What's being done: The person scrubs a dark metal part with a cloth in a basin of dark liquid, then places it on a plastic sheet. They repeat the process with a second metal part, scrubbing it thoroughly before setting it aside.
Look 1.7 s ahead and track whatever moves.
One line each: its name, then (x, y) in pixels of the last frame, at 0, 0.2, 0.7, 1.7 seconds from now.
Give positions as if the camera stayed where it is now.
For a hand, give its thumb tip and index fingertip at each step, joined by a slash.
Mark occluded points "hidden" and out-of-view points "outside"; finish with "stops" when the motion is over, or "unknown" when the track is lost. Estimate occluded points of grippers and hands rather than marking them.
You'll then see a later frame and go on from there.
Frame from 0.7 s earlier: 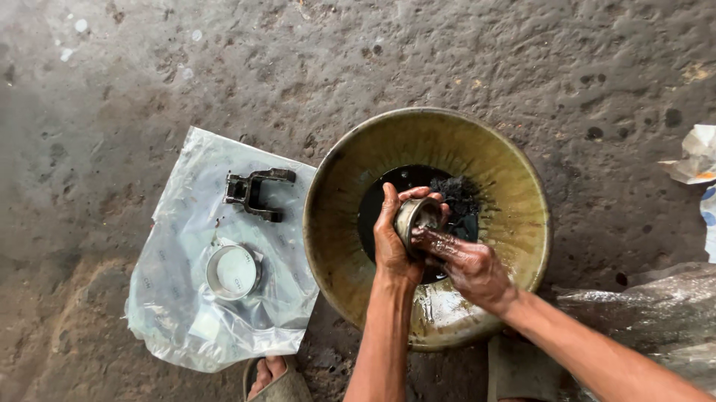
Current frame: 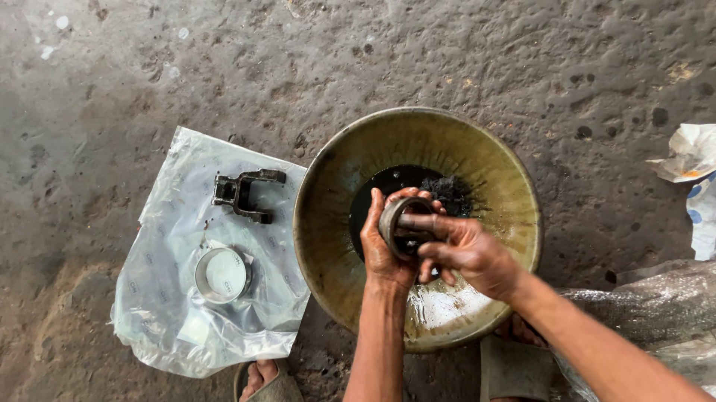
dark oily metal ring: (407, 227) (393, 229) (368, 234) (392, 232)
left hand: (370, 189)/(409, 194) (355, 195)/(391, 195) (329, 203)/(361, 203) (362, 186)/(396, 197)
right hand: (430, 244)/(410, 225) (472, 198)/(438, 204) (416, 244)/(418, 248) (409, 275)/(408, 259)

